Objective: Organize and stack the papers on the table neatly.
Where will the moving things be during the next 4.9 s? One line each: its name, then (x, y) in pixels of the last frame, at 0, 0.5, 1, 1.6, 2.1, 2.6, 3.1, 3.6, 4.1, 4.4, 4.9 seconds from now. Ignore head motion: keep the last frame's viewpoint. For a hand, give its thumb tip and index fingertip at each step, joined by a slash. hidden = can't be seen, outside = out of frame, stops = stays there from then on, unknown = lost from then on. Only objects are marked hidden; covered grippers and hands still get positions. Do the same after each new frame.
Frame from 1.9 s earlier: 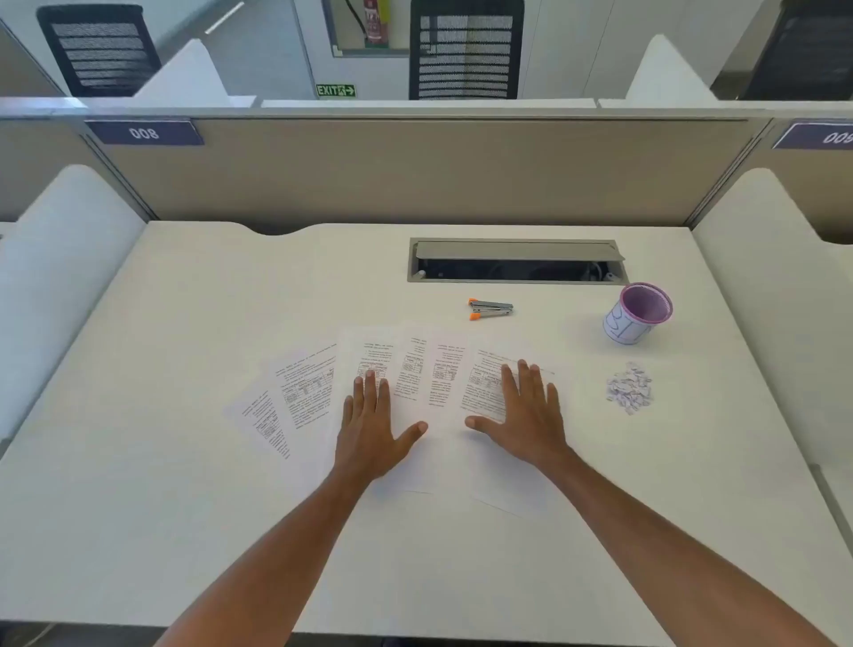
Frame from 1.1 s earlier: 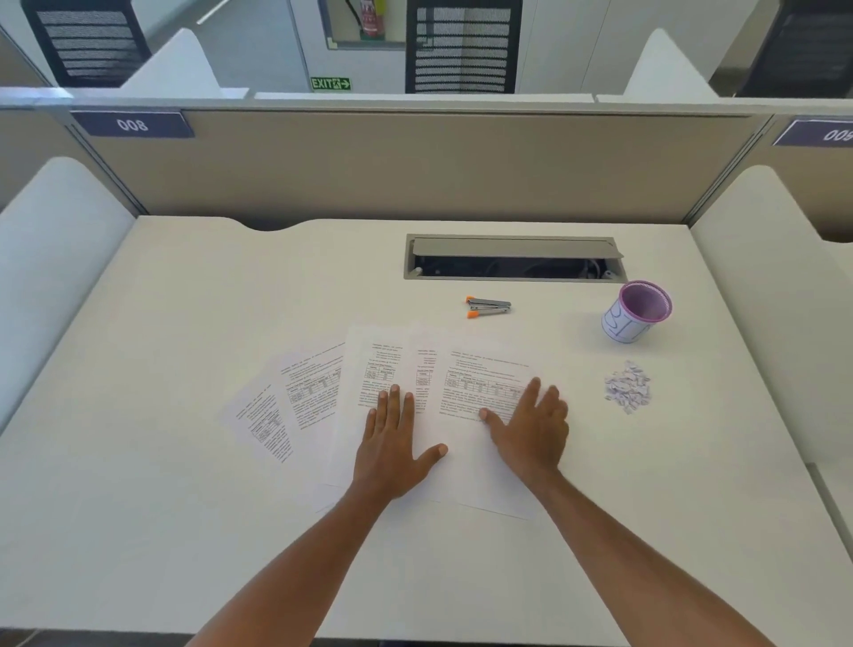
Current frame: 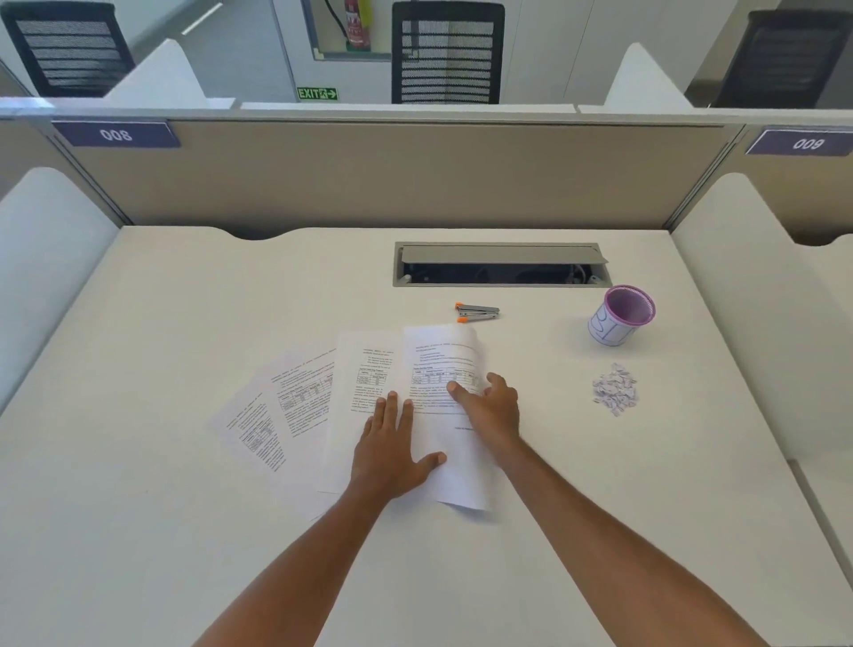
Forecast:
printed white paper sheets: (433, 416) (448, 420) (475, 410) (477, 374) (474, 375) (474, 382) (473, 386) (441, 382) (429, 419) (426, 422) (435, 433)
left hand: (443, 447)/(403, 394) (430, 439)/(401, 396) (430, 400)/(398, 370) (434, 368)/(435, 358) (438, 369)/(432, 352) (431, 380)/(429, 362) (428, 394)/(425, 373) (396, 394)/(393, 386) (354, 440)/(298, 422) (384, 449)/(337, 409) (419, 469)/(389, 411)
right hand: (450, 381)/(487, 376) (486, 415)/(491, 402) (520, 403)/(524, 385) (504, 381)/(514, 355) (494, 383)/(509, 352) (494, 392)/(509, 363) (490, 404)/(503, 378) (490, 415)/(493, 403) (483, 452)/(487, 442) (481, 451)/(486, 445) (487, 452)/(491, 440)

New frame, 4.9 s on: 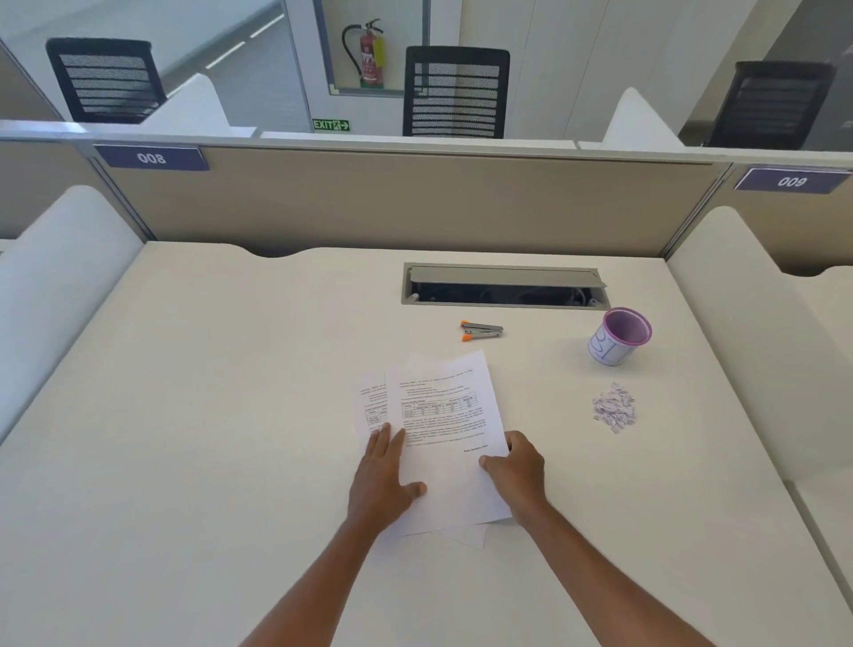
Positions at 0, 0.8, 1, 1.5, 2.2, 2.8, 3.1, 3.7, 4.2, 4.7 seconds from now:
printed white paper sheets: (440, 444) (442, 446) (438, 444) (431, 442) (439, 444) (443, 444) (439, 426) (449, 372) (458, 386) (463, 388)
left hand: (423, 479)/(395, 423) (421, 486)/(385, 428) (419, 486)/(385, 428) (420, 486)/(384, 428) (420, 487)/(385, 428) (418, 489)/(384, 432) (404, 431)/(378, 413) (403, 379)/(395, 358) (420, 389)/(416, 372) (430, 386)/(417, 372)
right hand: (490, 464)/(494, 452) (473, 448)/(491, 441) (462, 444)/(482, 434) (445, 429)/(489, 399) (461, 453)/(483, 436) (479, 441)/(480, 422) (487, 428)/(483, 400) (506, 395)/(504, 368) (500, 397)/(505, 370) (499, 406)/(510, 377)

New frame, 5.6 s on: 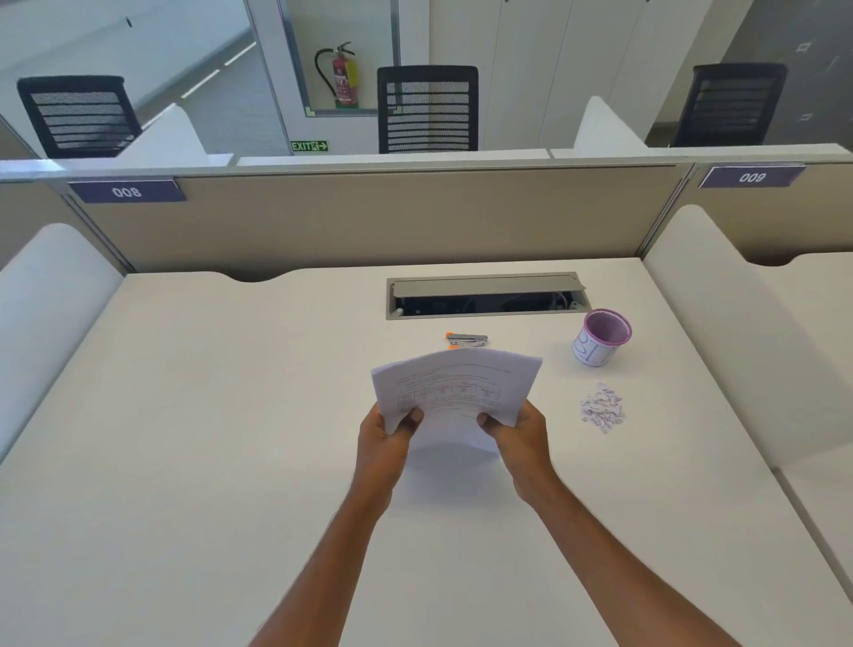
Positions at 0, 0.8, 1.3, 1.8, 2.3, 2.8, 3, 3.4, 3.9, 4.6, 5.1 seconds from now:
printed white paper sheets: (454, 398) (417, 384) (419, 379) (452, 424) (450, 405) (452, 426) (452, 423) (454, 428) (453, 436) (464, 453) (446, 451)
left hand: (416, 410)/(416, 393) (397, 408)/(393, 388) (404, 408)/(400, 389) (361, 417)/(360, 401) (388, 410)/(384, 402) (389, 438)/(389, 424) (385, 433)/(384, 420) (387, 447)/(387, 433) (381, 439)/(382, 420) (389, 405)/(387, 406) (381, 401)/(392, 391)
right hand: (479, 421)/(484, 396) (490, 420)/(493, 408) (481, 420)/(487, 393) (510, 428)/(513, 403) (504, 417)/(513, 395) (498, 443)/(508, 419) (500, 438)/(510, 413) (501, 444)/(506, 418) (511, 437)/(517, 416) (483, 404)/(479, 403) (490, 417)/(487, 410)

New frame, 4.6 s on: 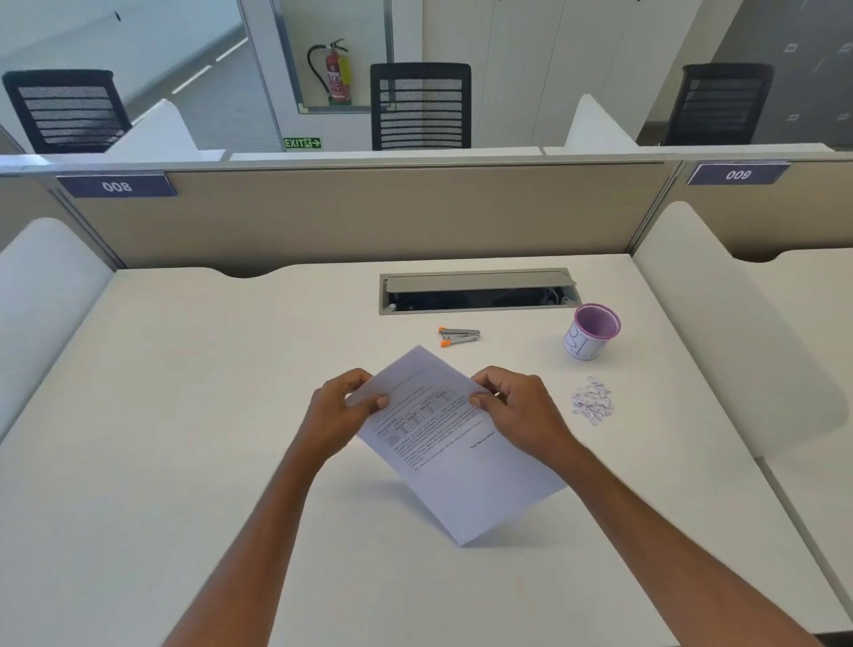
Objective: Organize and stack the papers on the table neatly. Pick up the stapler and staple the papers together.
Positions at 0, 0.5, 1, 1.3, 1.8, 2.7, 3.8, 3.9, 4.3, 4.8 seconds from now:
printed white paper sheets: (456, 444) (438, 443) (434, 450) (425, 459) (437, 456) (436, 459) (448, 462) stops
small orange-tipped metal stapler: (458, 336) (458, 336) (458, 336) (458, 336) (456, 333) (444, 327) (424, 365) stops
left hand: (382, 397)/(379, 399) (374, 393)/(385, 384) (369, 394)/(375, 398) (374, 400)/(378, 404) (392, 397)/(395, 401) (397, 400)/(400, 405) (414, 399)/(411, 411) stops
right hand: (475, 396)/(471, 394) (482, 409)/(478, 402) (475, 418)/(472, 412) (481, 372)/(485, 362) (462, 345)/(457, 319) (439, 336)/(446, 330) (420, 382)/(413, 368) (419, 386)/(414, 374) stops

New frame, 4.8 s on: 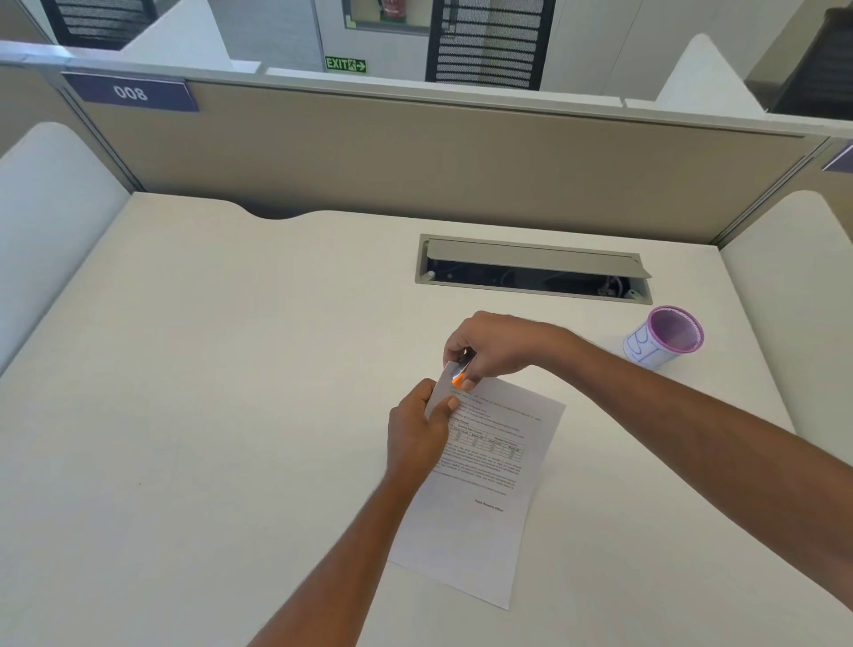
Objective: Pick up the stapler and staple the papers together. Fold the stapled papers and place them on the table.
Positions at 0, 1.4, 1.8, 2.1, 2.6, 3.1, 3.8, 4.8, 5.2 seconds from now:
printed white paper sheets: (477, 480) (470, 473) (459, 476) (457, 480) (455, 481) (455, 482) (459, 454) (448, 418) (473, 457)
small orange-tipped metal stapler: (462, 365) (458, 365) (463, 351) (494, 319) (499, 332) (501, 335) (526, 349) stops
left hand: (453, 394)/(445, 407) (453, 375)/(451, 375) (426, 391)/(436, 386) (433, 387)/(434, 394) (429, 389)/(430, 399) (428, 389)/(430, 397) (433, 366)/(435, 376) (422, 310)/(448, 323) (460, 319)/(489, 338)
right hand: (463, 385)/(456, 369) (449, 390)/(454, 377) (460, 369)/(455, 349) (485, 333)/(482, 319) (497, 339)/(492, 331) (495, 345)/(495, 323) (505, 374)/(497, 372) (491, 340)/(500, 291) (530, 294)/(519, 245)

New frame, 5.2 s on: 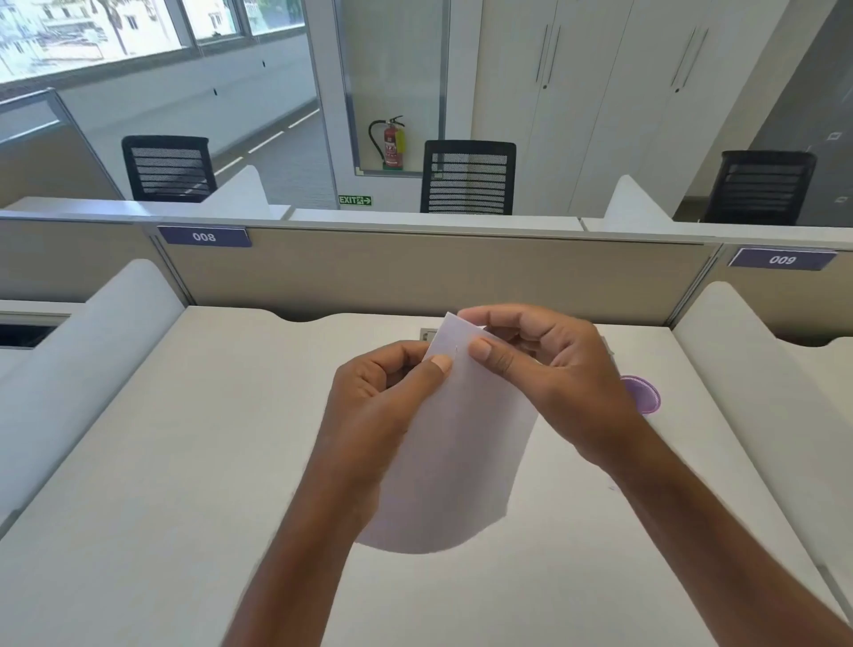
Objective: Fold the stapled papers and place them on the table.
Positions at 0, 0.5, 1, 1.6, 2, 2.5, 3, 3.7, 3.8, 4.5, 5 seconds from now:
printed white paper sheets: (453, 440) (458, 489) (455, 487) (450, 448) (487, 434) (468, 456) (428, 430) (403, 399) (395, 404) (367, 388) (368, 390)
left hand: (440, 359)/(457, 369) (446, 351)/(463, 359) (442, 349)/(457, 359) (405, 327)/(427, 351) (405, 368)/(365, 336) (458, 421)/(426, 335) (393, 405)/(396, 350) (351, 422)/(349, 393) (343, 424)/(348, 392) (321, 392)/(326, 368) (324, 393)/(325, 365)
right hand: (477, 345)/(469, 320) (488, 339)/(479, 343) (482, 337)/(471, 341) (498, 365)/(488, 355) (483, 358)/(476, 353) (443, 378)/(431, 359) (485, 380)/(490, 356) (467, 398)/(465, 379) (457, 398)/(455, 381) (410, 400)/(413, 389) (414, 407)/(407, 405)

